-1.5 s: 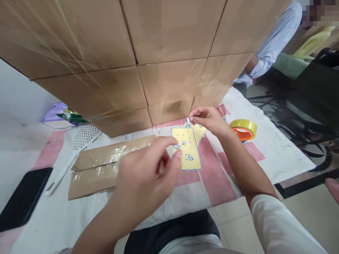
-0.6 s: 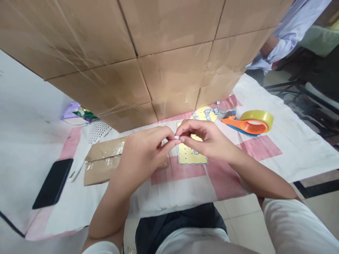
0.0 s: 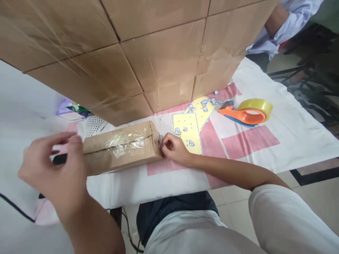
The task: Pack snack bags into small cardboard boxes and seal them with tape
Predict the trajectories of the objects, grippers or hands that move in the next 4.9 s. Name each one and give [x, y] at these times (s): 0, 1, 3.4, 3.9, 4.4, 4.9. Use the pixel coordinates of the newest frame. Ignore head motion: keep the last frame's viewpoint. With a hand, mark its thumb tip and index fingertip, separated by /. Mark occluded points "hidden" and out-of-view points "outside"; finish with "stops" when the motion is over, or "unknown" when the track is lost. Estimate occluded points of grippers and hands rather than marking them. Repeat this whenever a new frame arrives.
taped small cardboard box: [121, 148] [122, 149] [174, 114] [338, 110] [265, 55] [270, 50]
left hand: [78, 141]/[77, 136] [83, 166]/[89, 160] [87, 144]/[109, 133] [169, 137]/[172, 131] [170, 138]/[173, 135] [166, 139]/[171, 136]
right hand: [164, 149]/[165, 146] [163, 153]/[156, 158] unknown

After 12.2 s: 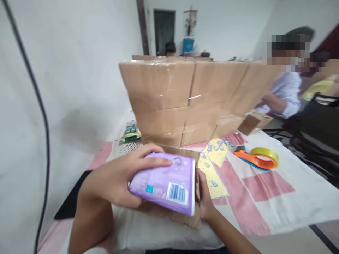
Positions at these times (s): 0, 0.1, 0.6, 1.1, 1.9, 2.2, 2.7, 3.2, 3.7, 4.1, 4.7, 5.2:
small cardboard box with notched flaps: [183, 212] [193, 194] [197, 201] [204, 193] [204, 193] [204, 193] [204, 193] [204, 193] [200, 185] [199, 182] [207, 183] [209, 184]
purple soft packet: [164, 182] [167, 181] [166, 173] [181, 172] [180, 176] [183, 177] [185, 176] [182, 175] [179, 177] stops
left hand: [143, 200]/[170, 162] [147, 197]/[175, 165] [156, 182]/[170, 159] [172, 183]/[182, 162] [177, 182]/[179, 170] [181, 183]/[179, 184] [181, 184]/[188, 181] [180, 185]/[185, 183] [161, 170]/[151, 159] [148, 177]/[138, 163] [164, 197]/[171, 188] [162, 181]/[169, 176]
right hand: [190, 199]/[200, 169] [193, 199]/[205, 169] [204, 208]/[209, 161] [222, 130]/[213, 100] [185, 72]/[182, 70] [177, 71]/[178, 61] [184, 108]/[178, 109] [223, 154]/[217, 148] [223, 173]/[216, 159] [228, 171]/[223, 154] [227, 184]/[214, 171] [225, 183]/[213, 170]

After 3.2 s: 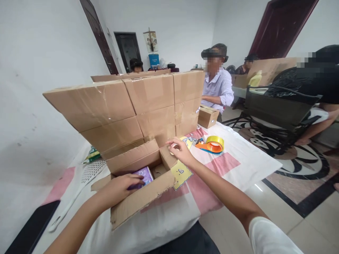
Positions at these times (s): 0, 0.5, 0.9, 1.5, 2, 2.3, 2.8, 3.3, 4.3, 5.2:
left hand: [138, 187]/[145, 184] [112, 178]/[104, 170] [98, 188]/[91, 179] [102, 201]/[113, 191] [119, 189]/[130, 183] [122, 188]/[132, 180] [134, 187]/[142, 178] [133, 187]/[145, 179] [95, 202]/[99, 199] [110, 197]/[112, 191]
right hand: [169, 149]/[165, 145] [176, 165]/[171, 155] [176, 162]/[175, 149] [171, 172]/[161, 165] [171, 172]/[162, 165] [171, 171]/[161, 164] [171, 171]/[161, 164] [171, 171]/[162, 162] [166, 173]/[162, 159] [163, 168]/[163, 163]

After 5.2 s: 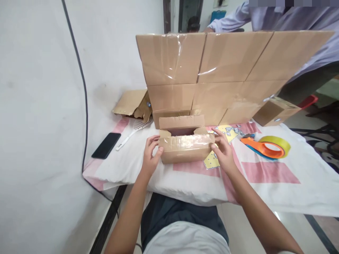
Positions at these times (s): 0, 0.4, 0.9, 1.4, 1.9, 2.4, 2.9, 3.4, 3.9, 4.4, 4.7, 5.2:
orange tape dispenser with yellowish roll: [269, 147] [269, 147] [269, 147] [269, 147] [271, 142] [262, 140] [254, 142] [244, 144] [247, 145] [243, 147] stops
left hand: [162, 148]/[162, 144] [162, 145]/[163, 129] [185, 153]/[184, 138] [183, 152]/[185, 137] [183, 151]/[184, 138] [183, 151]/[184, 136] [246, 166]/[244, 150] [243, 155]/[242, 158] [253, 161]/[250, 160] [252, 164]/[250, 164] stops
right hand: [211, 146]/[210, 140] [204, 138]/[200, 130] [211, 140]/[199, 134] [259, 141]/[255, 142] [270, 142]/[275, 146] [268, 132]/[267, 139] [260, 140]/[256, 143] [255, 139]/[247, 142] [261, 139]/[250, 144] unknown

